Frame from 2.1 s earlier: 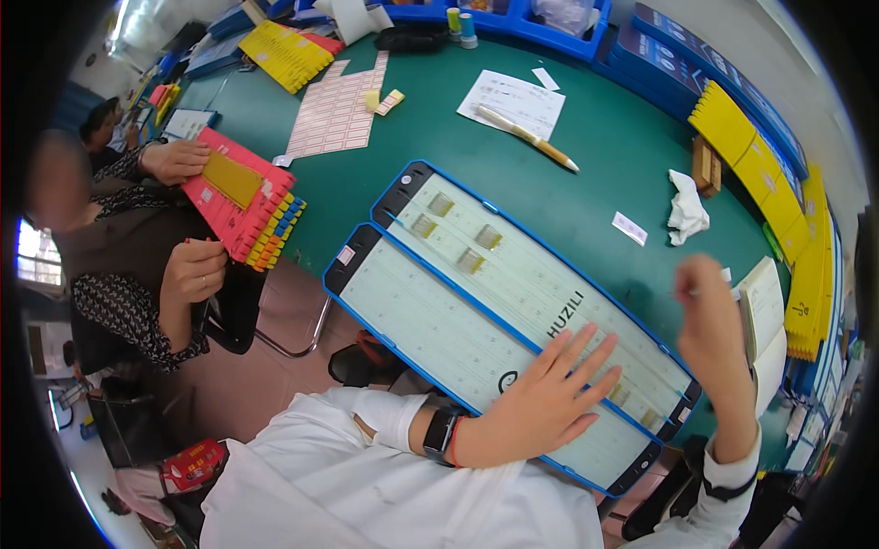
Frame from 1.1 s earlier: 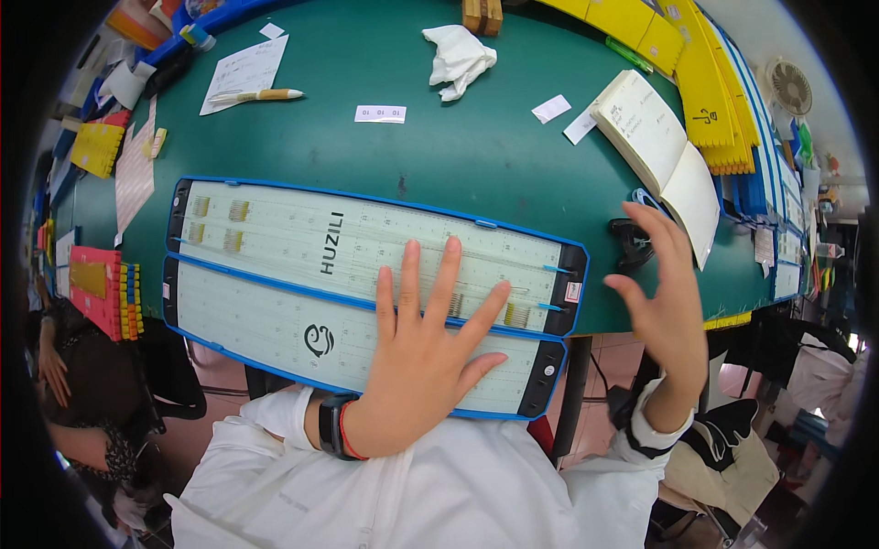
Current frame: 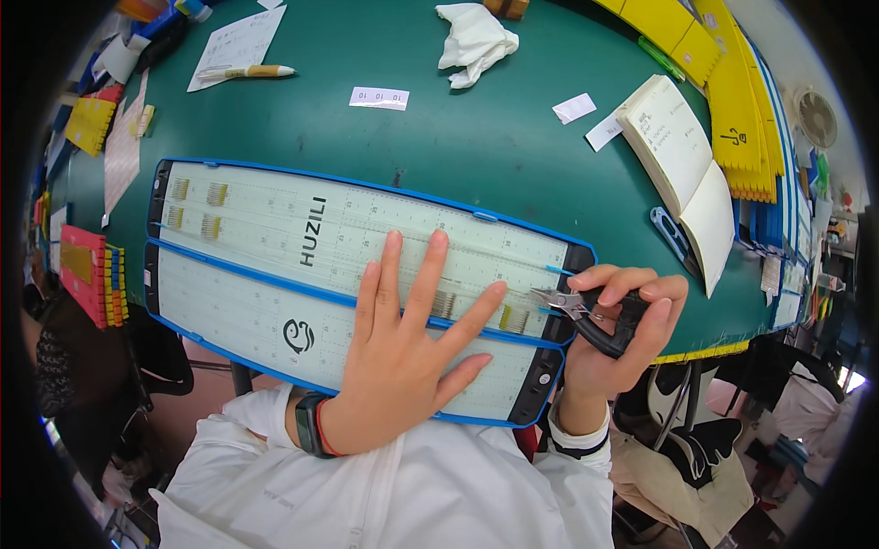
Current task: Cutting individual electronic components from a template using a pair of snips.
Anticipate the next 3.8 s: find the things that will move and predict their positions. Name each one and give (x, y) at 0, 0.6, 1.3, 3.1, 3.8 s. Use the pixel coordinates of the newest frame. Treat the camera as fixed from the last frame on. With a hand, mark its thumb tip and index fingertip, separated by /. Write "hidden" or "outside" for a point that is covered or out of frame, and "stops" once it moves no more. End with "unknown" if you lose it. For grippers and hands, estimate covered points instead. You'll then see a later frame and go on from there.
black-handled snips: (596, 314) (590, 320) (590, 323) (636, 286) (636, 286)
left hand: (475, 359)/(498, 290) (473, 364)/(499, 299) (471, 361)/(492, 293) (456, 336)/(475, 276) (469, 517)/(483, 508)
right hand: (662, 304)/(644, 290) (674, 301)/(641, 296) (673, 303)/(642, 302) (644, 353)/(649, 357) (526, 493)/(524, 505)

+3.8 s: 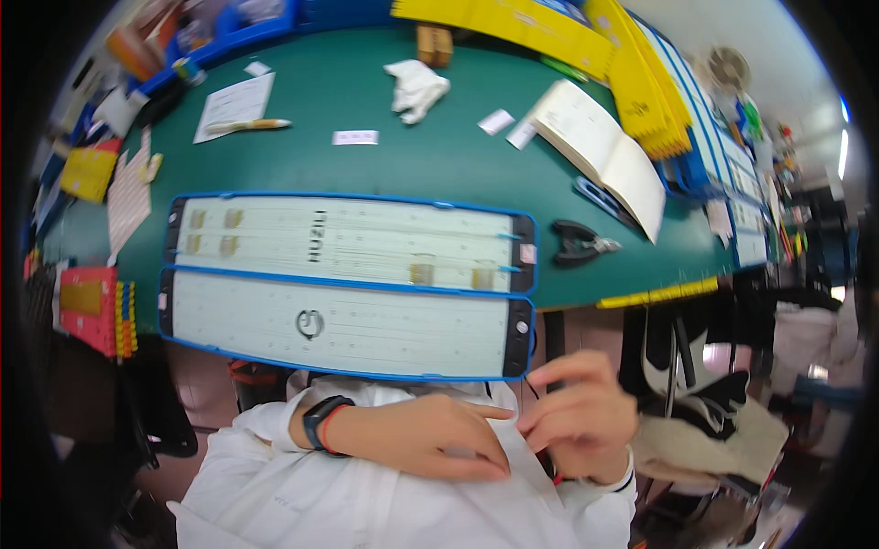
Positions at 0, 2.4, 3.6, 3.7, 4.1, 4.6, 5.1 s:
thin fishing line with gold hooks: hidden hidden (799, 396) (799, 395) (812, 370) (798, 364) (813, 360)
left hand: (492, 474)/(503, 465) (485, 377)/(494, 345) (442, 356)/(453, 329) (447, 355)/(458, 327) (462, 343)/(473, 321) (481, 337)/(494, 321) (493, 335)/(506, 324)

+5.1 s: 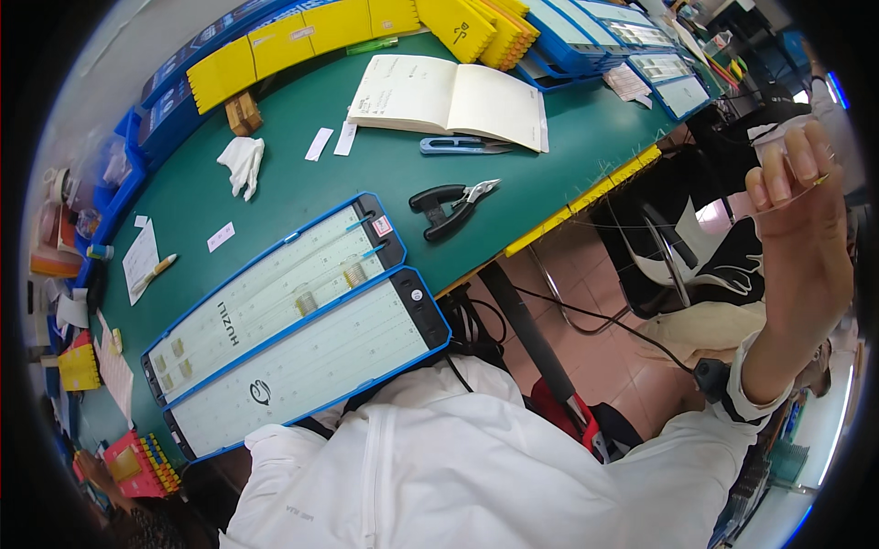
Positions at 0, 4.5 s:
left hand: (435, 331)/(445, 313) (318, 440)/(331, 414)

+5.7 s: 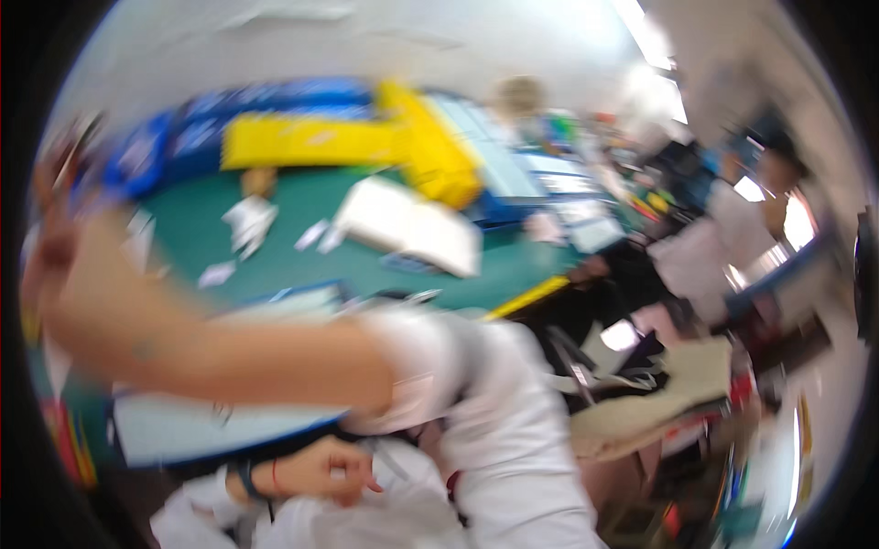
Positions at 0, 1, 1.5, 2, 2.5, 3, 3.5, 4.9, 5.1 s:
left hand: (365, 484)/(374, 483) (422, 442)/(418, 433) (322, 472)/(322, 461) (327, 472)/(333, 434) (339, 455)/(342, 433) (207, 437)/(235, 472) (158, 400)/(172, 410) (120, 398)/(96, 392) (120, 398)/(96, 392)

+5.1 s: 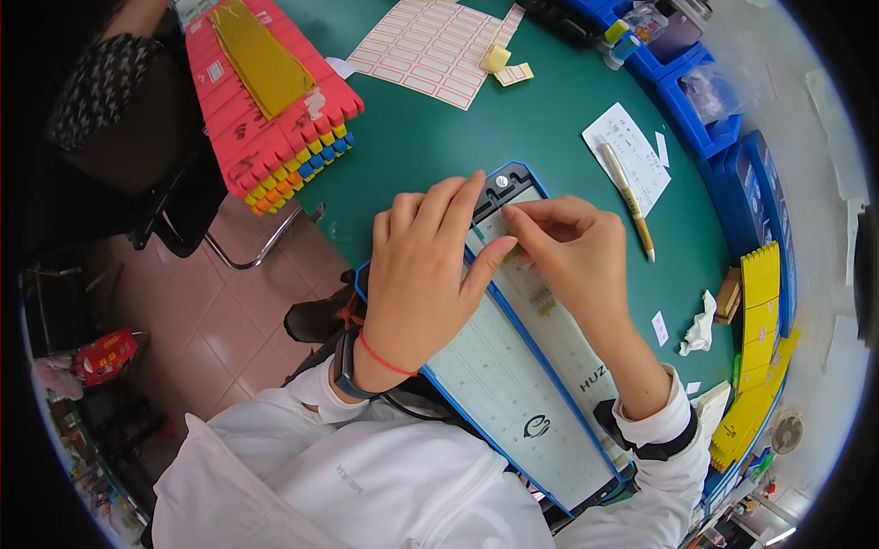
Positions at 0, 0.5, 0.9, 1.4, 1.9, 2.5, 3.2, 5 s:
black-handled snips: (642, 481) (642, 481) (642, 481) (642, 481) (642, 481) (642, 481) (642, 481) (636, 450)
left hand: (500, 243)/(477, 178) (504, 248)/(491, 189) (495, 243)/(492, 203) (504, 227)/(504, 194) (504, 245)/(506, 204) (569, 408)/(598, 340) (556, 477)/(602, 430) (567, 481)/(597, 428)
right hand: (513, 216)/(513, 213) (522, 232)/(522, 231) (678, 351)/(688, 332) (638, 333)/(646, 326) (726, 380)/(738, 364) (615, 459)/(636, 429) outside (615, 436)/(624, 433)

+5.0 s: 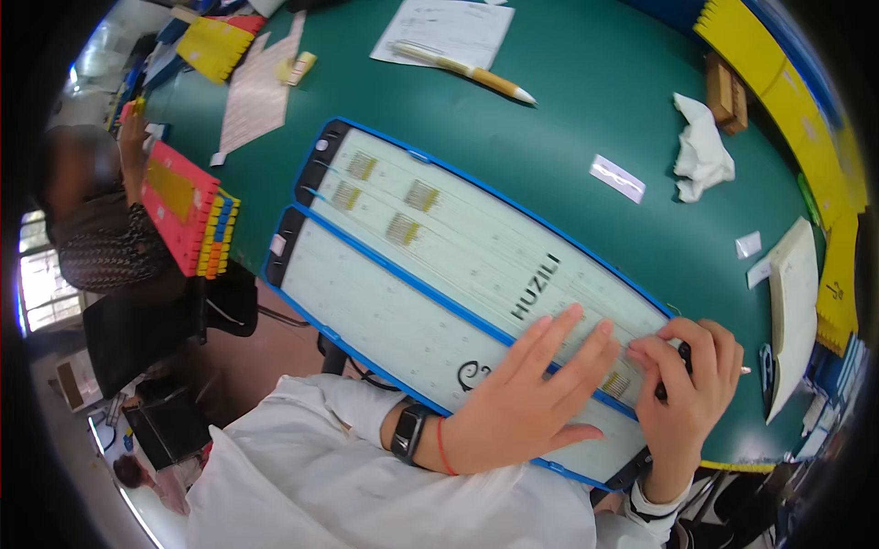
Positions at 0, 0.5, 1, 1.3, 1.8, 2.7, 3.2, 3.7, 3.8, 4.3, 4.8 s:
black-handled snips: (683, 368) (687, 383) (689, 409) (699, 373) (699, 366) (697, 379) (694, 376) (697, 376) (691, 376) (743, 393) hidden
left hand: (592, 432)/(607, 350) (583, 438)/(604, 362) (572, 410)/(609, 351) (580, 386)/(612, 321) (568, 388)/(607, 325) (567, 391)/(598, 336) (569, 389)/(600, 329) (569, 386)/(606, 326) (571, 384)/(605, 323) (577, 403)/(614, 339) (475, 375)/(503, 311)
right hand: (645, 354)/(648, 347) (654, 366)/(664, 363) (714, 422)/(721, 411) (722, 372)/(727, 355) (767, 365)/(741, 363) (762, 369)/(741, 378) (761, 369)/(738, 377) (757, 364)/(735, 370) (755, 367)/(733, 371) (727, 370)/(743, 348) (670, 328)/(675, 313)

